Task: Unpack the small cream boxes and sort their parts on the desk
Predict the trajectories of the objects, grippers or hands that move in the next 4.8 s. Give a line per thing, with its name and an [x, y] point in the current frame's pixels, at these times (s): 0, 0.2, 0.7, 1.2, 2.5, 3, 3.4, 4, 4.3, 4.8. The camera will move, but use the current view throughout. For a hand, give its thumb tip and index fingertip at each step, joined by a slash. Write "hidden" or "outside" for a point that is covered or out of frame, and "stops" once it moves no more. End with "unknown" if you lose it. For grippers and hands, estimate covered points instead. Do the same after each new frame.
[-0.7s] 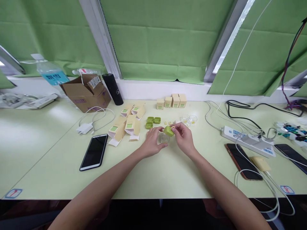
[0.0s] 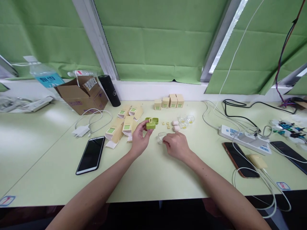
green plastic case: [151, 126] [151, 126] [151, 126] [152, 126] [159, 136] [156, 136] [158, 135] [157, 129] stops
clear plastic cover: [161, 138] [179, 135] [190, 126] hidden [191, 125] stops
small pinkish-white insert: hidden hidden hidden hidden [162, 137] [159, 137] [161, 133] [177, 114] [175, 116] [175, 118]
small yellow ring clip: [151, 120] [151, 120] [151, 120] [152, 121] hidden [153, 141] hidden hidden hidden hidden
left hand: [153, 128]/[149, 121] [153, 129]/[149, 121] [153, 129]/[150, 121] [154, 128]/[151, 122] [159, 138]/[163, 129] [157, 136]/[163, 130] [160, 137]/[162, 128] [156, 134]/[156, 125] stops
right hand: [168, 142]/[166, 145] [186, 127]/[182, 127] [196, 130]/[193, 130] [186, 126]/[183, 127] [165, 139]/[160, 133] [164, 138]/[158, 132] [164, 137]/[160, 130] [178, 117]/[176, 112] [176, 115]/[174, 115] [178, 118]/[174, 118]

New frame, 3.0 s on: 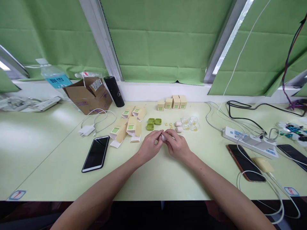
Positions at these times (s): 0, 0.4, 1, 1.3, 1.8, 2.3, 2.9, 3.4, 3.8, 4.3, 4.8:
green plastic case: [160, 137] [161, 135] [160, 130] [160, 130] [160, 130] [160, 130] [165, 134] [171, 135] [168, 138] [167, 140] [166, 138]
small pinkish-white insert: [163, 137] [165, 134] [181, 115] [178, 117] stops
small yellow ring clip: [156, 142] hidden hidden hidden hidden hidden hidden [165, 133] [163, 137] [162, 139] hidden
left hand: [161, 137]/[166, 131] [163, 138]/[165, 129] [159, 134]/[160, 125] [159, 134]/[160, 126] [159, 134]/[160, 125] [158, 134]/[159, 125] [164, 139]/[164, 129] [162, 137]/[163, 129] [162, 137]/[160, 146] [162, 137]/[160, 146] [162, 135]/[164, 134]
right hand: [167, 139]/[161, 132] [167, 137]/[163, 131] [182, 118]/[179, 113] [179, 116]/[177, 116] [181, 119]/[177, 119] [183, 112]/[179, 113] [168, 139]/[165, 129] [168, 140]/[169, 131] [166, 143]/[168, 134] [167, 145]/[167, 136] [167, 142]/[165, 133]

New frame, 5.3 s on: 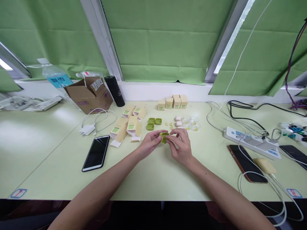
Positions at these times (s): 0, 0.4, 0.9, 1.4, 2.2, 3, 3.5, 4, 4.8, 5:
green plastic case: [165, 137] [165, 139] [152, 127] [156, 129] [159, 126] stops
cream carton with green label: [161, 105] [161, 105] [161, 105] [161, 105] [161, 105] [161, 105] [161, 104] [156, 109] [165, 138] [163, 137]
left hand: [163, 137]/[168, 133] [167, 141]/[170, 134] [155, 128]/[154, 123] [159, 134]/[155, 131] [148, 129]/[146, 126] [147, 129]/[149, 128] [148, 129]/[151, 129] [149, 127]/[146, 122] [158, 144]/[165, 133] [156, 142]/[163, 132]
right hand: [169, 139]/[164, 138] [168, 138]/[165, 140] [173, 128]/[171, 131] [171, 127]/[168, 128] [164, 127]/[163, 131] [168, 113]/[165, 108] [155, 110]/[157, 106] [162, 117]/[157, 111] [168, 142]/[169, 131] [166, 141]/[166, 126]

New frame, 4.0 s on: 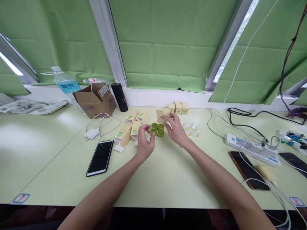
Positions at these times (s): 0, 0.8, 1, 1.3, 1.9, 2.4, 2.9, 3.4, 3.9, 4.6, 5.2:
cream carton with green label: [163, 116] [170, 143] [169, 142] [168, 142] [168, 141] [169, 142] [167, 141] [162, 136] [156, 129] [167, 135] [165, 129]
green plastic case: hidden hidden hidden hidden hidden hidden [168, 139] [178, 135] [168, 148] stops
clear plastic cover: hidden hidden hidden hidden hidden hidden hidden [173, 136] [167, 152] stops
left hand: [153, 132]/[150, 127] [161, 149]/[168, 139] [159, 147]/[166, 137] [159, 148]/[167, 138] [163, 147]/[165, 137] [164, 146]/[168, 138] [161, 144]/[168, 133] [156, 140]/[162, 129] [155, 131]/[149, 122] [158, 132]/[161, 129] [163, 138]/[157, 126]
right hand: [165, 122]/[161, 117] [171, 147]/[172, 136] [169, 146]/[169, 131] [168, 147]/[169, 133] [177, 141]/[180, 131] [179, 141]/[171, 140] [171, 142]/[172, 146] [183, 134]/[182, 137] [172, 145]/[170, 148] [169, 137]/[166, 135] [167, 130]/[167, 129]

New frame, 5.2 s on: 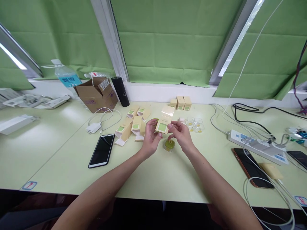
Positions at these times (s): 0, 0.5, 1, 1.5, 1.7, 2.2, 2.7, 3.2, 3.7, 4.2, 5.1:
cream carton with green label: [164, 123] [165, 124] [168, 123] [165, 126] [163, 127] [169, 124] [169, 125] [168, 127] [169, 128] [169, 131] [161, 132]
left hand: [163, 132]/[158, 121] [164, 134]/[159, 124] [166, 139]/[160, 126] [165, 136]/[159, 126] [164, 137]/[158, 126] [166, 138]/[161, 125] [162, 134]/[161, 123] [168, 137]/[161, 122] [165, 135]/[161, 122] [166, 132]/[166, 133] [160, 125]/[155, 126]
right hand: [167, 124]/[168, 124] [168, 126]/[167, 124] [171, 125]/[169, 124] [167, 129]/[168, 126] [164, 132]/[167, 128] [173, 124]/[172, 127] [171, 125]/[175, 124] [171, 126]/[171, 128] [171, 128]/[171, 124] [170, 129]/[172, 128] [167, 131]/[168, 130]

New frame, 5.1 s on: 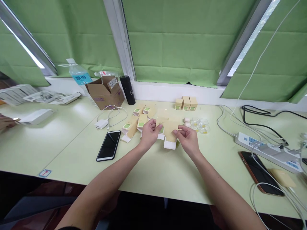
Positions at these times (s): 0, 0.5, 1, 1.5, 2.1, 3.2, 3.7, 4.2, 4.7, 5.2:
cream carton with green label: [166, 131] [167, 117] [155, 105] [158, 109] stops
green plastic case: [174, 143] [174, 143] [174, 143] [174, 143] [174, 143] [172, 133] [173, 133] [163, 124] stops
clear plastic cover: [173, 148] [173, 148] [173, 148] [173, 148] [173, 148] [170, 140] [170, 139] [169, 139] [195, 134] [198, 135]
left hand: [165, 124]/[160, 125] [163, 121]/[157, 115] [149, 102]/[151, 102] [157, 109]/[158, 106] [160, 114]/[164, 114] [171, 143]/[170, 137] [171, 138]/[174, 128] [164, 127]/[160, 120] stops
right hand: [172, 130]/[173, 129] [174, 130]/[175, 130] [176, 130]/[174, 128] [174, 133]/[171, 131] [187, 125]/[185, 125] [174, 132]/[174, 132] [174, 128]/[176, 131] [176, 145]/[173, 146] [203, 137]/[199, 137] [204, 137]/[200, 136]

